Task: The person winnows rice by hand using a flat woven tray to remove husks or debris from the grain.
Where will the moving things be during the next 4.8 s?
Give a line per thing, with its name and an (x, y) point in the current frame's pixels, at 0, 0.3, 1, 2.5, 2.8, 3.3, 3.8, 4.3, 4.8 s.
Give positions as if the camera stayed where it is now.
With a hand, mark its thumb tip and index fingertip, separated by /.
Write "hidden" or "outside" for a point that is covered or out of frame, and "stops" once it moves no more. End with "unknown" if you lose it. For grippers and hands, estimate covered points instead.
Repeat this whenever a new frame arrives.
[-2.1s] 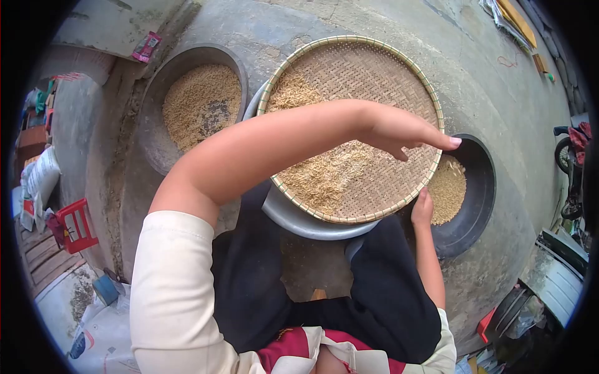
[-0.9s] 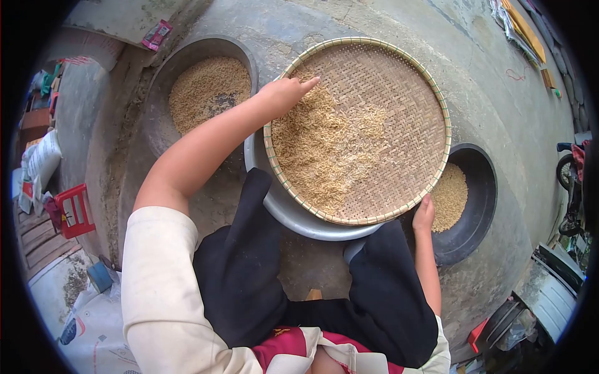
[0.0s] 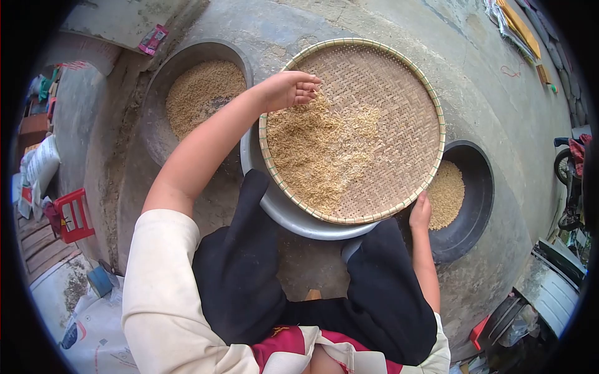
left hand: (313, 78)/(319, 81) (465, 160)/(452, 154) (296, 105)/(294, 86) (387, 90)/(388, 84) (306, 100)/(308, 87) (302, 98)/(304, 92) (282, 95)/(298, 88) (298, 88)/(311, 83) (345, 88)/(354, 90)

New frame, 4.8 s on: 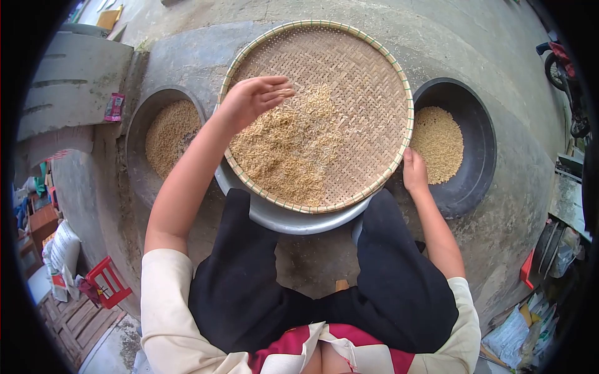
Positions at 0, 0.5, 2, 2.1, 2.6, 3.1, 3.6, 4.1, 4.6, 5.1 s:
left hand: (270, 82)/(284, 79) (252, 65)/(261, 63) (263, 82)/(280, 90) (270, 81)/(288, 91) (272, 90)/(287, 100) (276, 90)/(288, 98) (416, 98)/(418, 116) (257, 111)/(260, 103) (241, 122)/(243, 108) (240, 116)/(241, 101)

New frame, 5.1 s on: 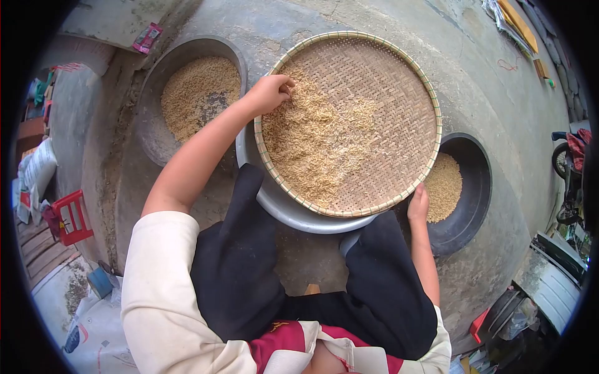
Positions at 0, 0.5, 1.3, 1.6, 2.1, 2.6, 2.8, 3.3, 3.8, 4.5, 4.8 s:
left hand: (286, 97)/(292, 83) (275, 91)/(283, 83) (395, 102)/(386, 98) (295, 82)/(295, 78) (297, 111)/(306, 99) (289, 90)/(301, 85) (287, 92)/(301, 86) (291, 86)/(297, 88) (300, 75)/(308, 80) (276, 93)/(280, 88) (274, 109)/(280, 97)

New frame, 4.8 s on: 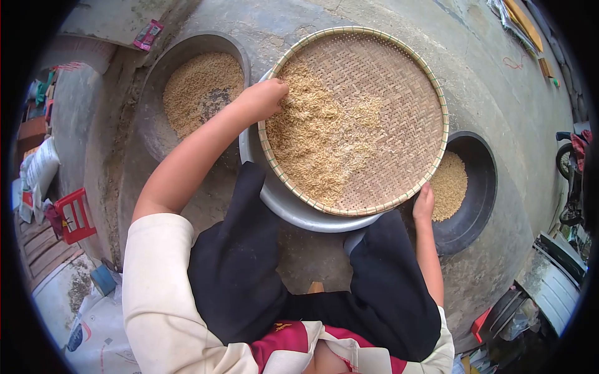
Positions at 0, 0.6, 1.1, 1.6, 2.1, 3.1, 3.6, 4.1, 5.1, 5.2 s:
left hand: (278, 106)/(284, 93) (275, 96)/(286, 94) (272, 94)/(284, 90) (273, 89)/(282, 86) (269, 111)/(278, 102) (265, 100)/(281, 92) (304, 69)/(313, 81) (304, 80)/(298, 77) (269, 105)/(285, 99) (270, 104)/(284, 98)

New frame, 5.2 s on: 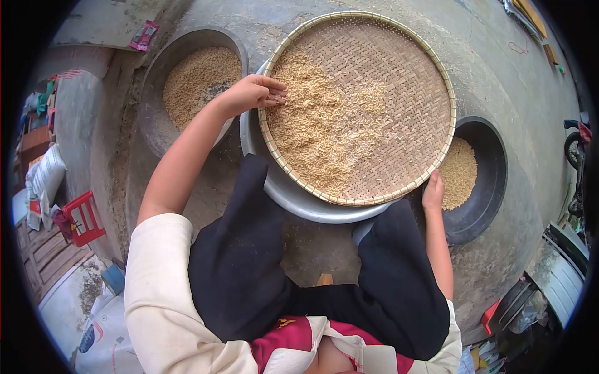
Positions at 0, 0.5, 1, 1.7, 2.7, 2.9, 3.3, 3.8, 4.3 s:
left hand: (268, 95)/(284, 88) (267, 90)/(282, 81) (271, 86)/(281, 80) (391, 104)/(385, 90) (327, 131)/(340, 127) (324, 124)/(342, 119) (328, 103)/(330, 106) (304, 90)/(295, 86) (274, 65)/(264, 66)

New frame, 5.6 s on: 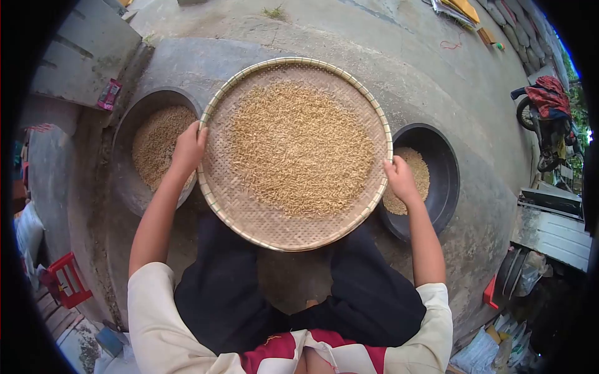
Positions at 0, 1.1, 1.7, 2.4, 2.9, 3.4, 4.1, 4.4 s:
round woven bamboo winnowing tray: (295, 153) (299, 169) stops
left hand: (212, 131)/(208, 131) (219, 160)/(210, 155) (243, 167)/(246, 149) (237, 144)/(243, 143) (328, 118)/(337, 128) (248, 127)/(248, 119) (245, 161)/(247, 150) (248, 160)/(249, 152)
right hand: (388, 159)/(390, 166) (381, 170)/(392, 151) stops

